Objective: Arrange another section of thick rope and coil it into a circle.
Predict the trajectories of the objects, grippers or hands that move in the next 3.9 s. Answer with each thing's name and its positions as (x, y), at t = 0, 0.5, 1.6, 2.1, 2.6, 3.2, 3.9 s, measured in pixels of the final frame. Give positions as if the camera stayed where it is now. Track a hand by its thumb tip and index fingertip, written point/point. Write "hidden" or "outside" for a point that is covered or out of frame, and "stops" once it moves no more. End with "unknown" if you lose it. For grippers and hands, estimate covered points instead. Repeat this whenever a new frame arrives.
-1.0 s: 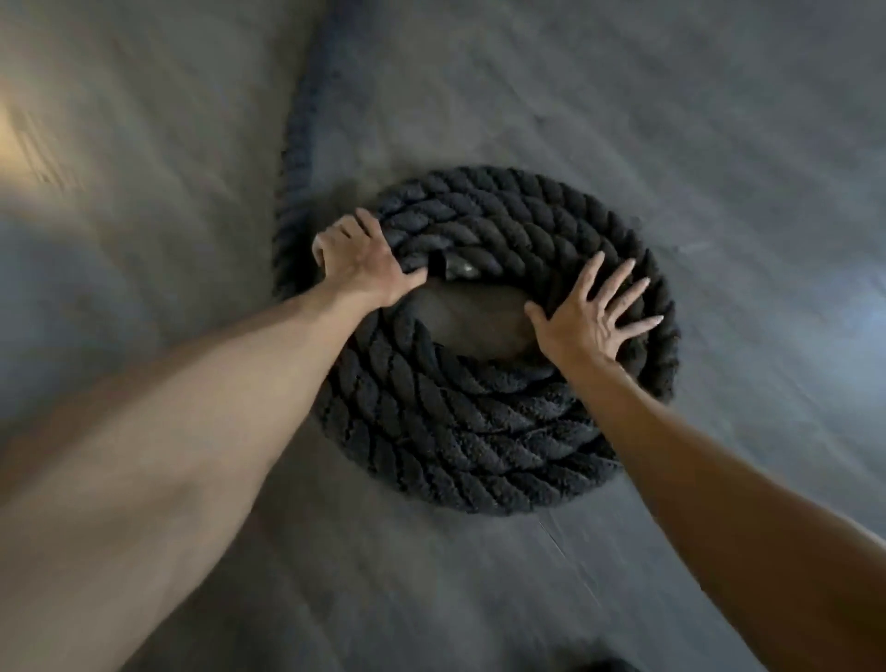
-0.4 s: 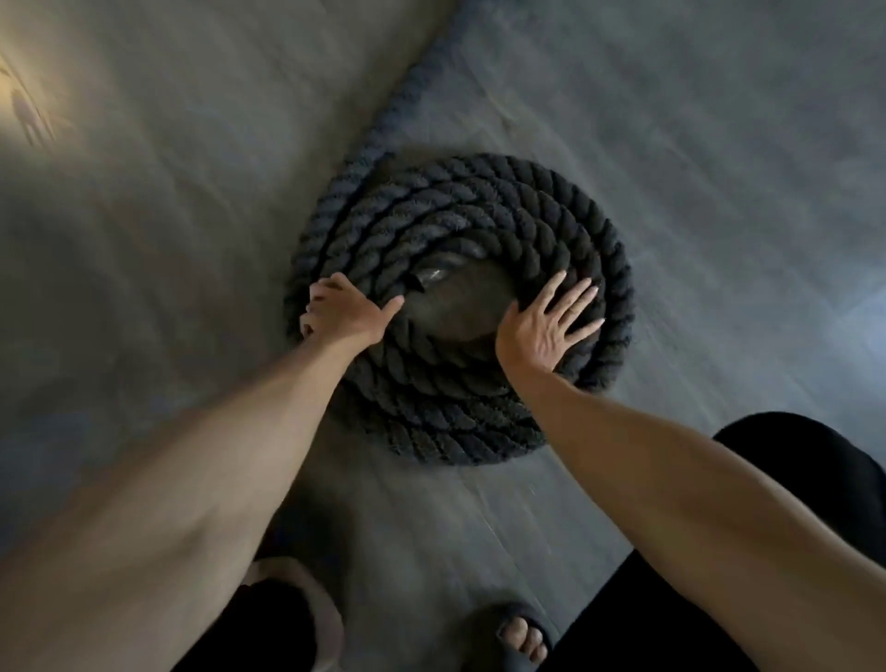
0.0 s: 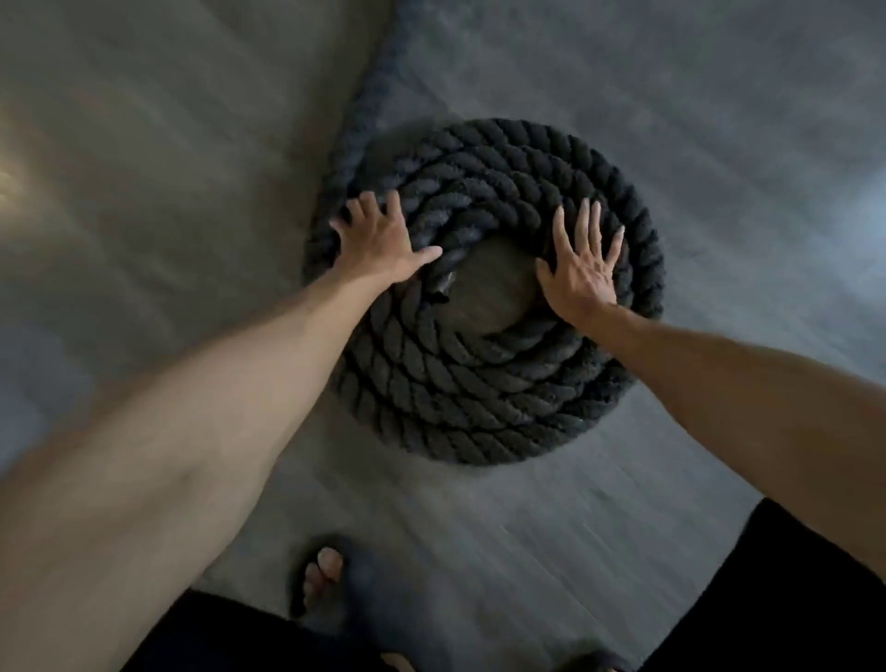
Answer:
thick black coiled rope: (485, 344) (477, 312) (582, 131) (562, 112) (585, 35) outside outside
left hand: (441, 251)/(389, 192) (451, 210)/(392, 131) (501, 57)/(470, 52) outside outside outside outside
right hand: (538, 261)/(562, 214) (545, 279)/(601, 249) (617, 55)/outside (630, 97)/(686, 57) outside outside outside

